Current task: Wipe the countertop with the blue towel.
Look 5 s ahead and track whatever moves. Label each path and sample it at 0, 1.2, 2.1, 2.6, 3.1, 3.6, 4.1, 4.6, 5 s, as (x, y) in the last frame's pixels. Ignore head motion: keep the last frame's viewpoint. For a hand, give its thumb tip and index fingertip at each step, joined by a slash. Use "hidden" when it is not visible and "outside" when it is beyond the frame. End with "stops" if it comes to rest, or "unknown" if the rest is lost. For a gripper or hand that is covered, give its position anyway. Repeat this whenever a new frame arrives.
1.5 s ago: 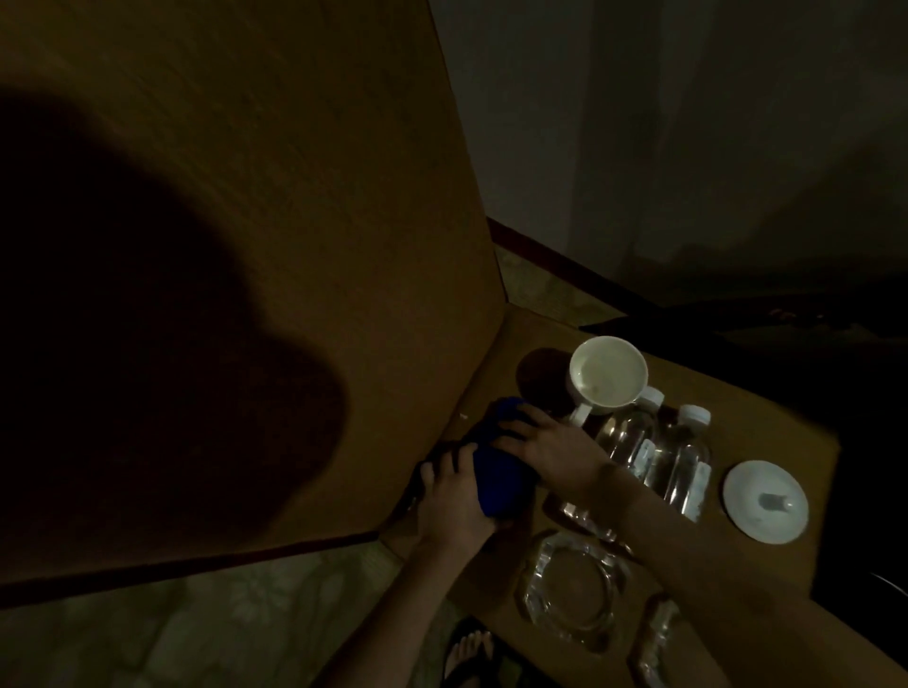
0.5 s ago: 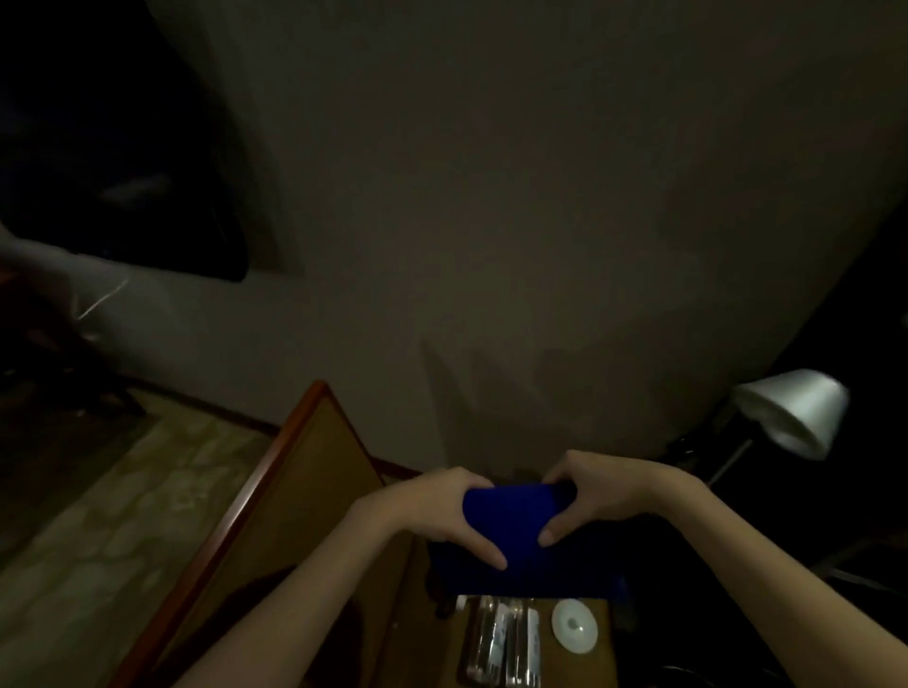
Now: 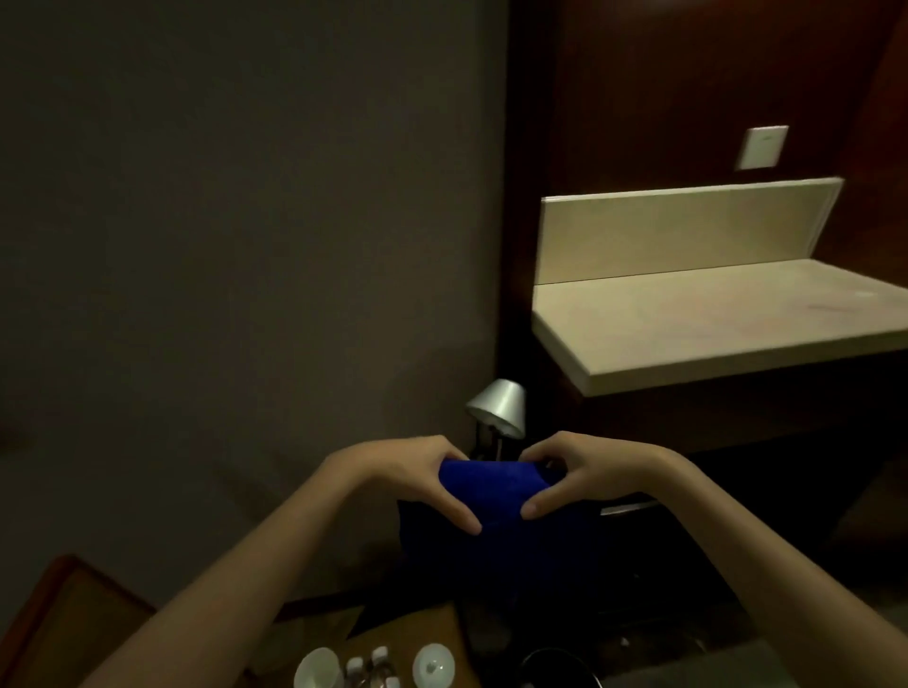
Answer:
blue towel: (498, 519) outside (830, 295) (831, 290) (829, 297) (855, 304) (835, 293) (807, 271) (797, 262)
left hand: (476, 519)/(486, 493) outside (830, 292)/(800, 285) (831, 285)/(811, 268) (825, 310)/(810, 283) (852, 315)/(844, 288) (837, 296)/(828, 277) (805, 275)/(794, 258) (795, 264)/(782, 254)
right hand: (522, 504)/(508, 480) outside (845, 280)/(827, 282) (836, 268)/(839, 264) (850, 301)/(821, 284) (872, 313)/(846, 291) (851, 294)/(828, 278) (821, 272)/(804, 261) (809, 260)/(794, 252)

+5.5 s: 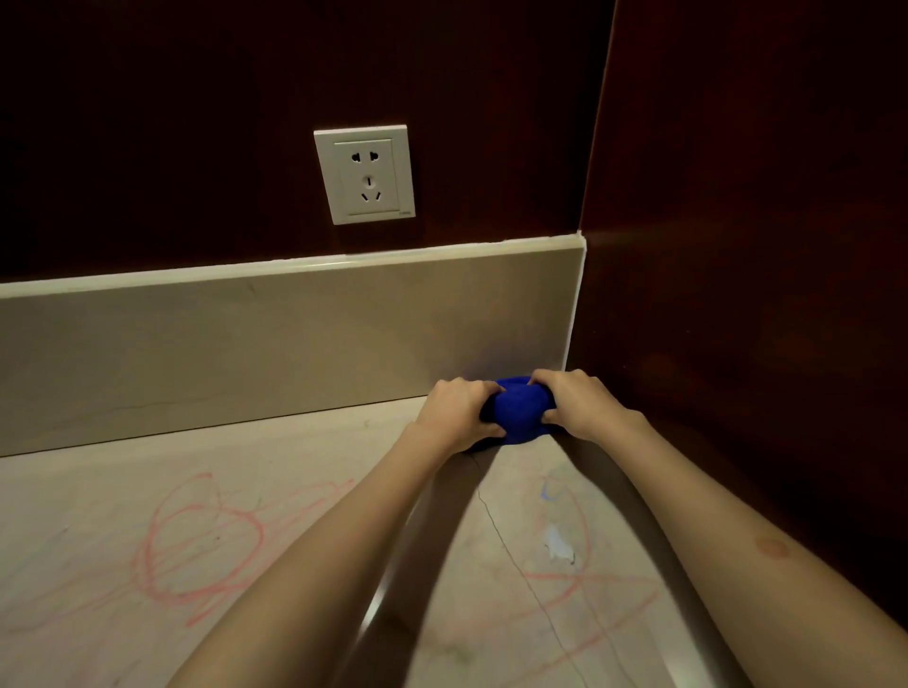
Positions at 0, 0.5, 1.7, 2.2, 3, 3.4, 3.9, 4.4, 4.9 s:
blue towel: (519, 411) (567, 496) (613, 608) (547, 460) (519, 406) (536, 453) (594, 614) (623, 676) (549, 522)
left hand: (505, 425)/(504, 384) (553, 518)/(548, 459) (590, 637)/(594, 551) (526, 473)/(526, 422) (517, 412)/(506, 380) (536, 461)/(519, 424) (597, 630)/(563, 549) outside/(591, 593) (553, 525)/(530, 469)
right hand: (545, 417)/(531, 395) (597, 504)/(577, 470) (656, 619)/(614, 560) (572, 463)/(553, 431) (515, 408)/(532, 392) (534, 458)/(550, 430) (609, 632)/(594, 554) outside/(616, 595) (561, 516)/(558, 479)

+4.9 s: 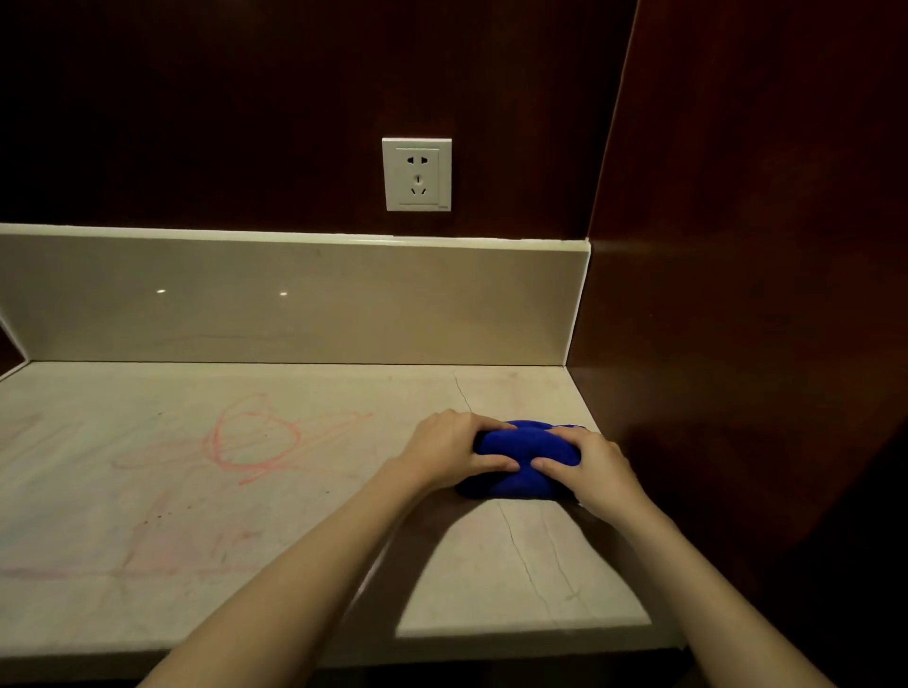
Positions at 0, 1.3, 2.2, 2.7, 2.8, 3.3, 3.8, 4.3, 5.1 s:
blue towel: (522, 460) (511, 386) (498, 521) (502, 575) (497, 568) (458, 464) (449, 397) (449, 376) (441, 394)
left hand: (523, 457)/(514, 419) (508, 385)/(498, 365) (495, 526)/(483, 475) (495, 597)/(489, 518) (489, 591)/(487, 514) (450, 461)/(451, 427) (441, 393)/(442, 375) (440, 368)/(440, 354) (430, 391)/(433, 380)
right hand: (532, 455)/(536, 430) (516, 383)/(526, 366) (512, 524)/(510, 474) (533, 619)/(512, 524) (530, 607)/(509, 518) (472, 466)/(471, 434) (458, 397)/(461, 378) (458, 373)/(461, 355) (453, 391)/(461, 372)

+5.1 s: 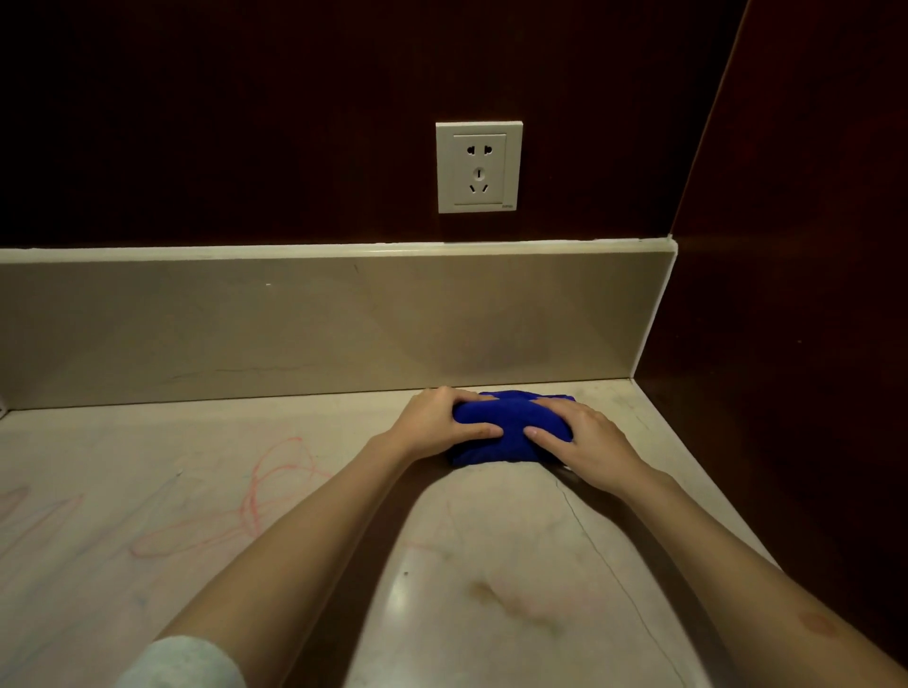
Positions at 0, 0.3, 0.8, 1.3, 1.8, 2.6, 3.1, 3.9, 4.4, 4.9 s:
blue towel: (511, 428) (506, 489) (528, 656) outside (486, 647) (422, 442) (420, 411) (403, 478) (389, 645) outside
left hand: (502, 429)/(497, 411) (497, 492)/(489, 459) (514, 677)/(498, 608) outside (474, 657)/(463, 580) (409, 440)/(410, 416) (406, 407)/(407, 386) (386, 490)/(391, 453) outside/(373, 609) outside
right hand: (527, 426)/(528, 399) (528, 486)/(522, 446) (565, 674)/(546, 588) outside (519, 642)/(499, 579) (441, 435)/(435, 410) (437, 403)/(433, 382) (419, 481)/(422, 443) (418, 665)/(414, 589) outside

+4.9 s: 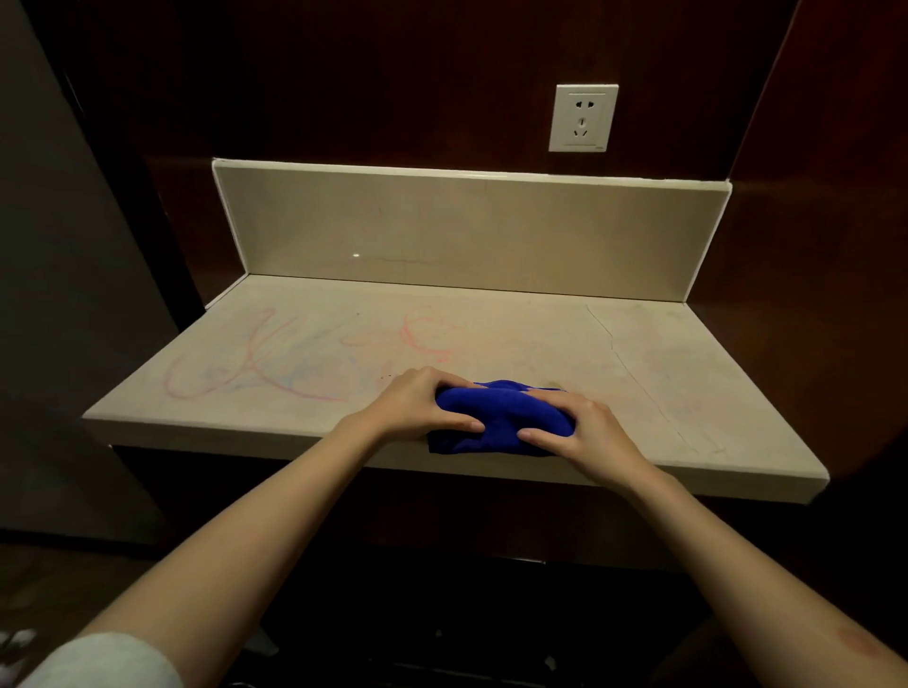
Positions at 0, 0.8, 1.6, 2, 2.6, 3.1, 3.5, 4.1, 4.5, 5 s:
blue towel: (499, 418) (479, 331) (471, 293) (468, 299) (447, 351) (434, 417) (430, 407) (421, 329) (420, 296) (423, 292)
left hand: (484, 424)/(487, 397) (468, 330)/(471, 318) (462, 289)/(464, 282) (457, 300)/(461, 290) (434, 355)/(438, 338) (420, 428)/(425, 395) (415, 413)/(428, 363) (410, 325)/(422, 299) (410, 294)/(422, 274) (411, 291)/(421, 278)
right hand: (519, 431)/(516, 392) (493, 335)/(492, 312) (481, 291)/(481, 278) (477, 295)/(480, 286) (463, 349)/(459, 333) (453, 424)/(451, 386) (452, 412)/(446, 370) (436, 323)/(435, 299) (435, 292)/(436, 274) (434, 289)/(437, 273)

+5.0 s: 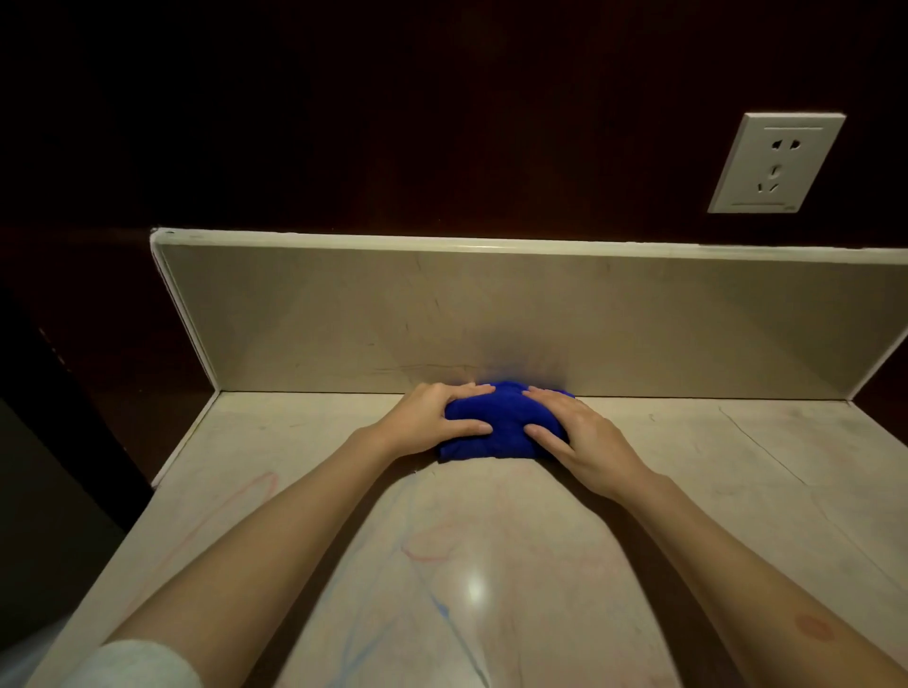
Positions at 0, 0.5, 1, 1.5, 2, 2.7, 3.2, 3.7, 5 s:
blue towel: (505, 421) (508, 505) outside outside (487, 575) (446, 418) (446, 440) (441, 586) (397, 569)
left hand: (490, 425)/(493, 393) (492, 516)/(488, 477) outside outside (474, 588)/(478, 526) (437, 419)/(437, 395) (437, 450)/(435, 419) (425, 615)/(425, 553) (379, 583)/(388, 520)
right hand: (527, 422)/(521, 387) (539, 510)/(525, 464) outside/(571, 676) outside (521, 585)/(505, 521) (466, 420)/(464, 385) (465, 443)/(463, 405) (475, 599)/(462, 535) (424, 582)/(409, 530)

